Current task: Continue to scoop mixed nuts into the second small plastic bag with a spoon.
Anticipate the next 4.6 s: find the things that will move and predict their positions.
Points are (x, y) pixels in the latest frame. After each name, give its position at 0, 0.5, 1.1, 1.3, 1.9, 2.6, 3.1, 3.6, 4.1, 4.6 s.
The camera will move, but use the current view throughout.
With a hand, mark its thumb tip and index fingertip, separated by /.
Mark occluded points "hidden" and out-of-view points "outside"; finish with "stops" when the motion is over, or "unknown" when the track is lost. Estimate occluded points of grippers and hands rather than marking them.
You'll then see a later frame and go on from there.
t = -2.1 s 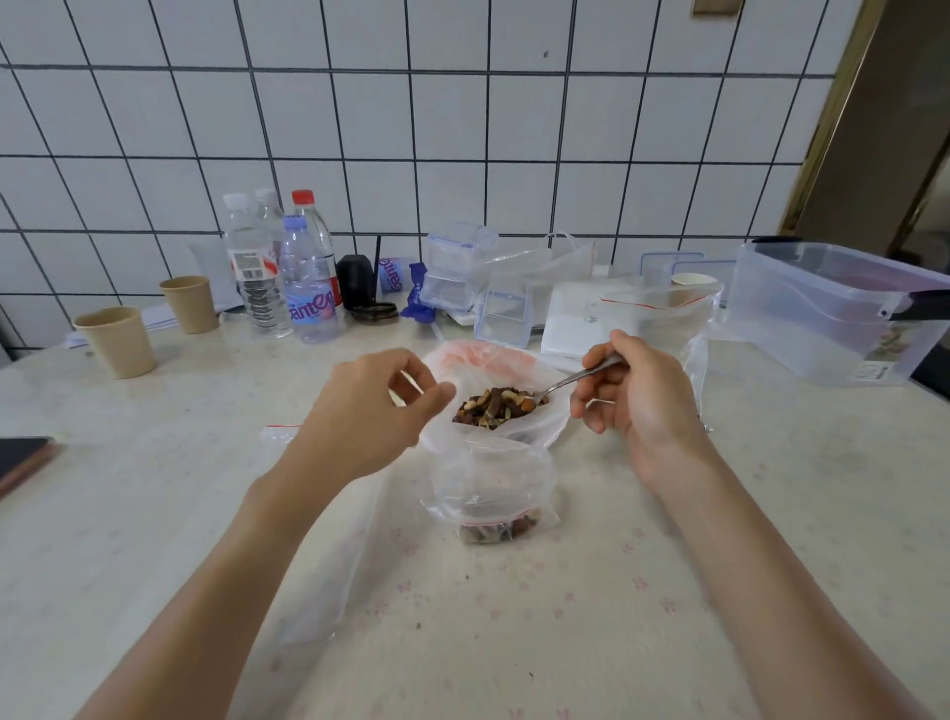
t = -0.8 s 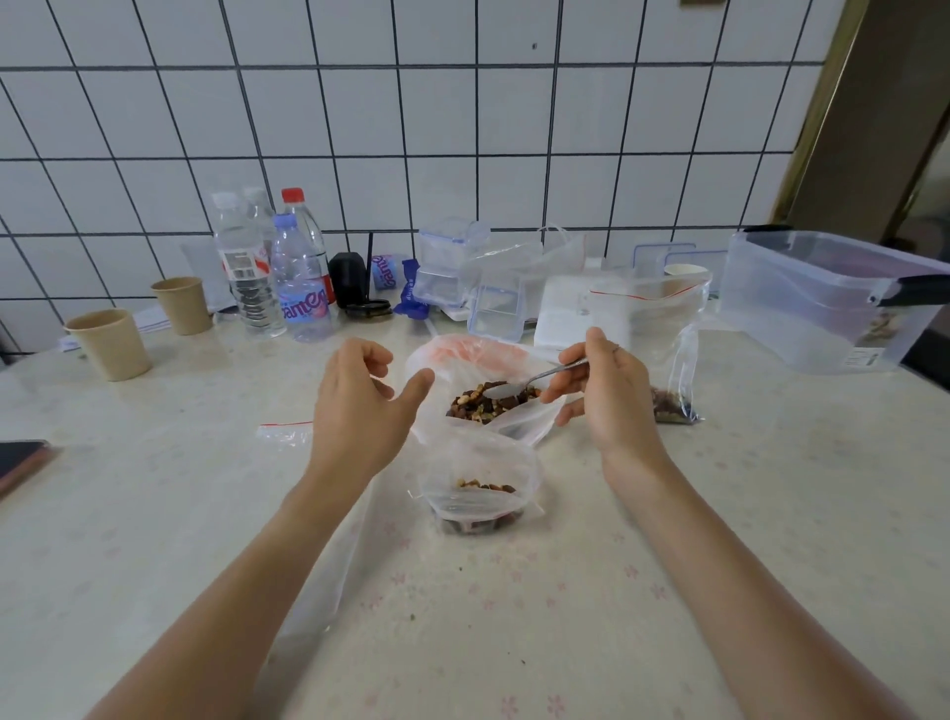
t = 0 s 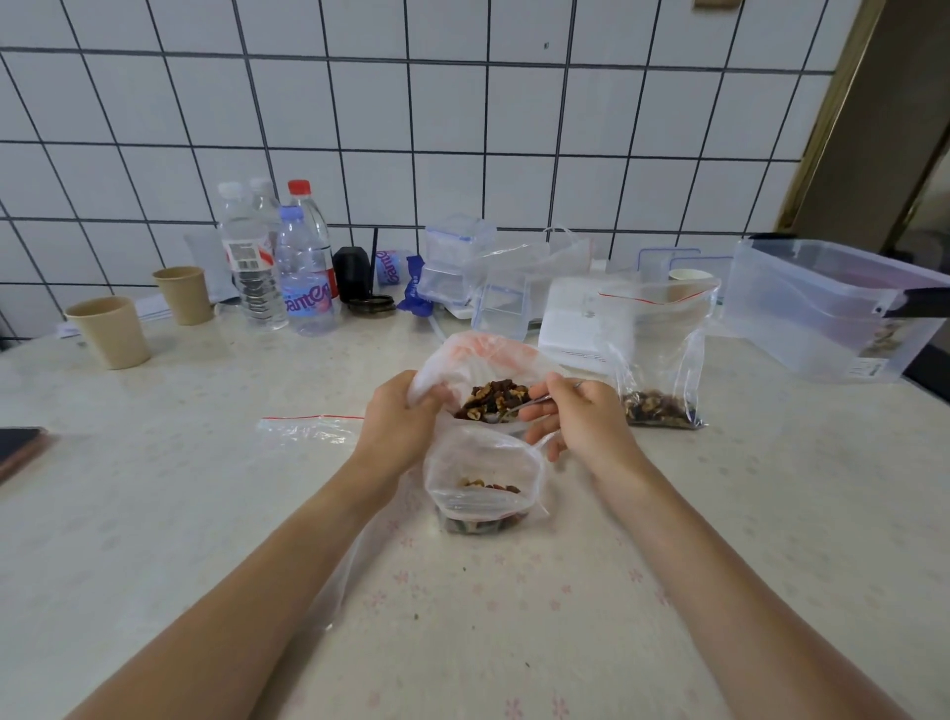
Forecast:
metal spoon: (531, 401) (533, 402) (550, 367) (571, 374) (542, 445) (560, 408) (551, 378) (546, 390) (550, 396) (553, 381)
left hand: (444, 384)/(449, 393) (436, 374)/(447, 381) (445, 361)/(415, 336) (459, 369)/(441, 373) (482, 435)/(474, 447) (472, 383)/(453, 396) (493, 346)/(471, 311) (489, 332)/(491, 329) (488, 335)/(490, 329) (480, 331)/(474, 305)
right hand: (554, 379)/(531, 399) (563, 387)/(536, 399) (615, 336)/(574, 362) (615, 329)/(586, 364) (527, 360)/(549, 423) (613, 339)/(590, 381) (582, 345)/(557, 379) (571, 363)/(546, 387) (577, 380)/(549, 391) (605, 362)/(569, 380)

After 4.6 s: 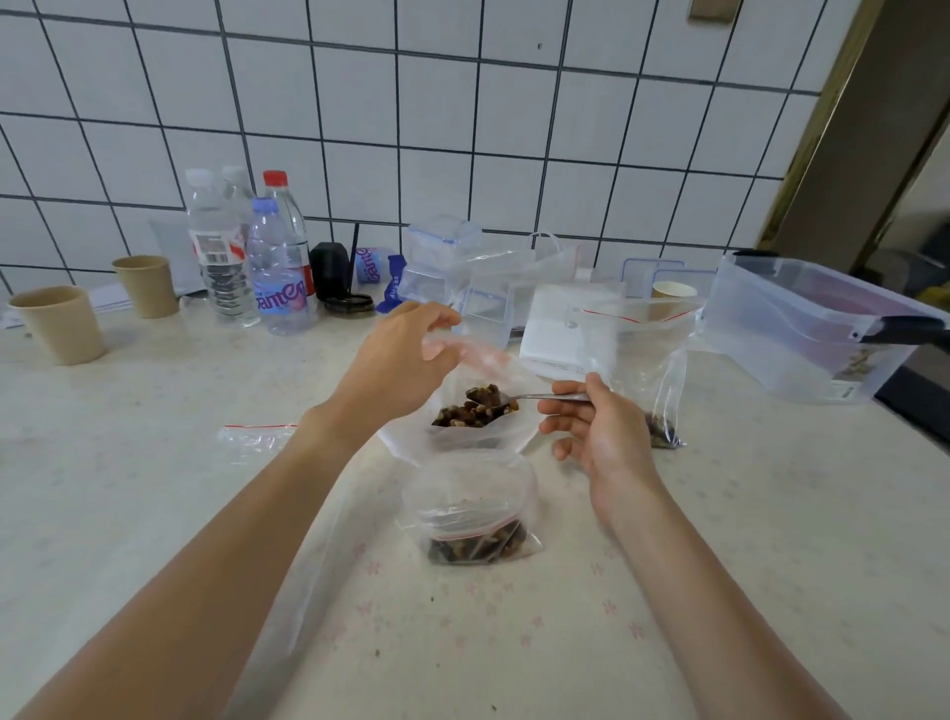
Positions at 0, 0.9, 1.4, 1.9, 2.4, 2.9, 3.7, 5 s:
metal spoon: (534, 396) (544, 480) (544, 449) (527, 395) (504, 411) (520, 407) (530, 406) (507, 520)
small zip bag with nuts: (471, 509) (474, 515) (474, 517) (474, 517) (474, 517) (474, 517) (474, 517) (476, 532)
left hand: (461, 342)/(455, 314) (448, 465)/(447, 472) (439, 440)/(440, 452) (446, 339)/(426, 322) (454, 349)/(452, 345) (466, 346)/(467, 337) (436, 340)/(445, 324) (439, 465)/(431, 488)
right hand: (588, 379)/(551, 396) (612, 441)/(570, 471) (622, 411)/(576, 444) (580, 356)/(543, 389) (537, 380)/(511, 402) (546, 390)/(520, 401) (565, 401)/(531, 405) (569, 522)/(526, 532)

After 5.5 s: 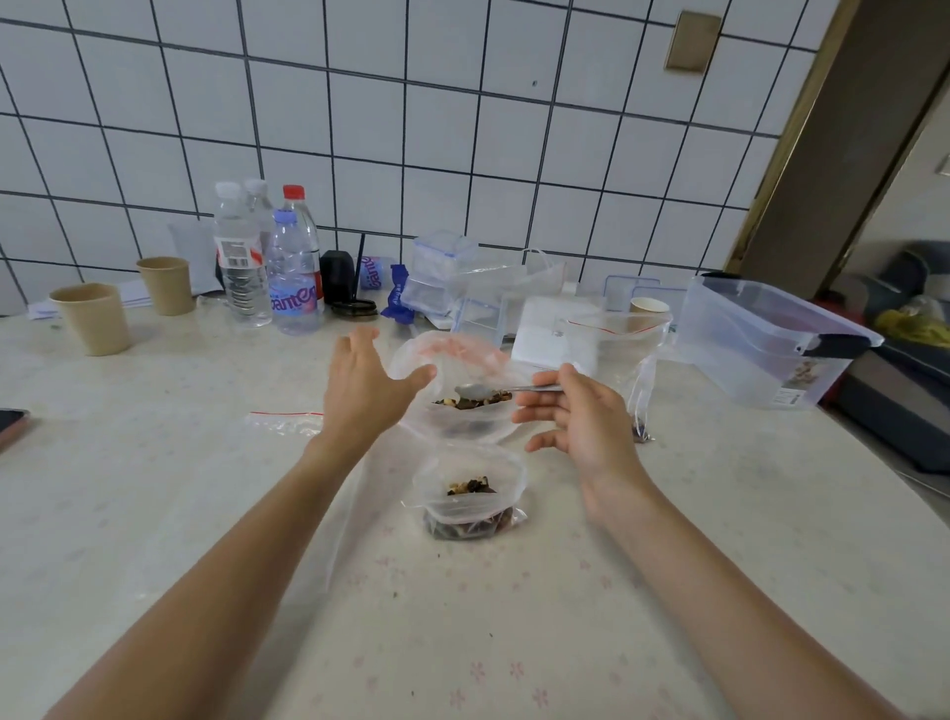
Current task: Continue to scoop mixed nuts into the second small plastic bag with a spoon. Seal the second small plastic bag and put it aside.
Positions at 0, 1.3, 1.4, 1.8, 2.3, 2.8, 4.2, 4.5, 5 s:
metal spoon: (512, 389) (511, 410) (514, 411) (512, 398) (549, 405) (522, 483) (475, 412) stops
left hand: (432, 368)/(375, 334) (437, 371)/(448, 354) (431, 370)/(438, 355) (421, 370)/(415, 359) (440, 405)/(419, 402) (443, 447)/(438, 470) (410, 462)/(425, 491) (458, 487)/(452, 496) (420, 463)/(405, 473)
right hand: (564, 367)/(531, 386) (533, 405)/(506, 410) (536, 405)/(509, 409) (546, 391)/(520, 397) (609, 388)/(574, 403) (561, 491)/(532, 489) (523, 459)/(519, 489) (494, 489)/(503, 507) (520, 469)/(519, 482)

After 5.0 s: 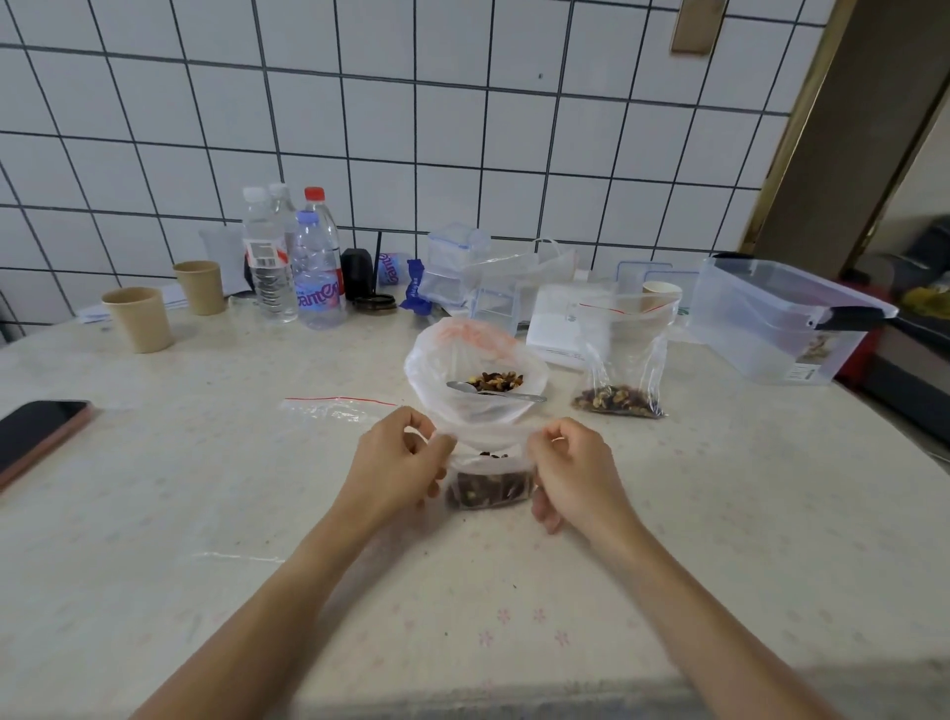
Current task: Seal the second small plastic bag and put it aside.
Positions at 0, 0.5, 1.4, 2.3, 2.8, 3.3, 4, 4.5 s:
small zip bag with nuts: (490, 468) (492, 447) (506, 447) (501, 472) (508, 452) (500, 444) (497, 430) (512, 444)
left hand: (444, 437)/(431, 446) (465, 415)/(464, 422) (482, 415)/(485, 419) (447, 438)/(453, 432) (492, 407)/(496, 418) (447, 394)/(452, 397) (449, 382)/(454, 377) (501, 382)/(505, 399)
right hand: (538, 440)/(537, 452) (531, 438)/(542, 444) (547, 432)/(531, 419) (559, 441)/(559, 434) (554, 405)/(530, 420) (561, 405)/(565, 406) (574, 395)/(580, 390) (538, 369)/(536, 384)

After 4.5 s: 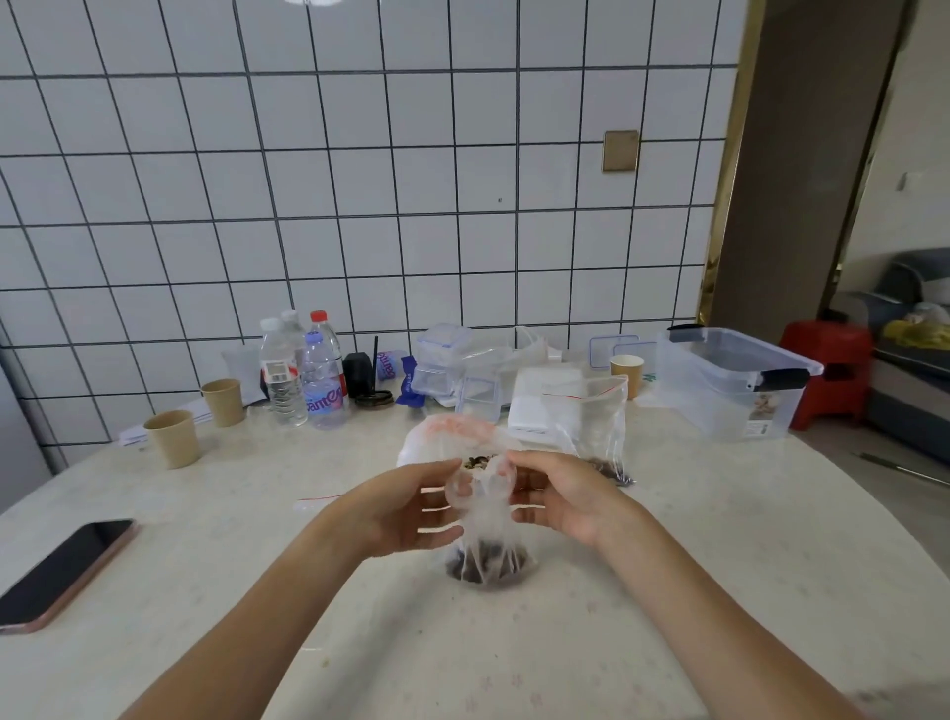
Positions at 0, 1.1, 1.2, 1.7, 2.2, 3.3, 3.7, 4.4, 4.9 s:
small zip bag with nuts: (485, 526) (469, 524) (467, 517) (469, 511) (474, 510) (467, 501) (473, 521) (482, 514) (483, 526)
left hand: (470, 474)/(476, 488) (430, 469)/(432, 459) (422, 456)/(428, 450) (461, 473)/(459, 469) (437, 455)/(430, 431) (436, 464)/(427, 443) (442, 472)/(435, 457) (436, 477)/(436, 465) (449, 486)/(442, 466)
right hand: (499, 460)/(498, 474) (528, 460)/(527, 450) (527, 458)/(524, 448) (496, 459)/(492, 468) (504, 450)/(510, 432) (490, 456)/(501, 446) (492, 473)/(512, 464) (505, 458)/(521, 453) (481, 490)/(489, 482)

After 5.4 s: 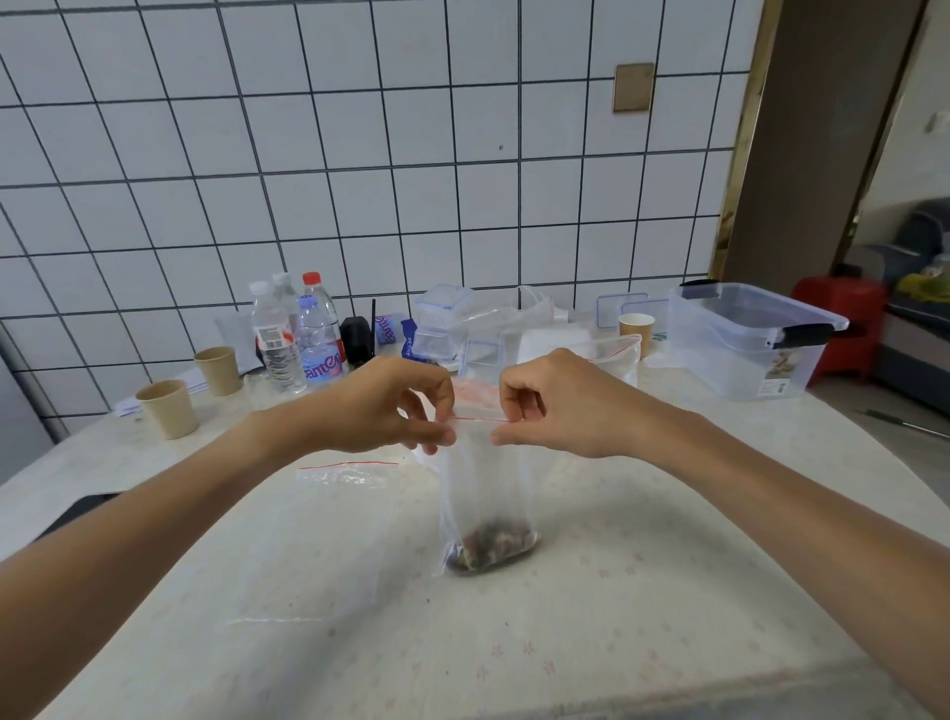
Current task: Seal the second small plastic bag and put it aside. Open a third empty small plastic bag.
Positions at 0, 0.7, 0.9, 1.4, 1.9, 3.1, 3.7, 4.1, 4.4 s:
small zip bag with nuts: (487, 494) (472, 481) (475, 485) (523, 454) (602, 411) stops
empty small zip bag: (319, 537) (319, 537) (319, 537) (319, 537) (319, 537) (338, 536) (366, 496) (422, 483) (456, 472)
left hand: (455, 434)/(443, 422) (437, 462)/(433, 405) (466, 496)/(465, 476) (485, 458)/(487, 454) (507, 537)/(505, 524) (318, 495)/(281, 484) (323, 439)/(326, 433) (409, 430)/(393, 403) (441, 410)/(416, 408)
right hand: (492, 439)/(521, 424) (512, 414)/(526, 388) (505, 468)/(524, 424) (551, 454)/(534, 482) (628, 418)/(611, 425) (468, 522)/(460, 520) (440, 460)/(443, 461) (458, 406)/(453, 423) (470, 416)/(464, 404)

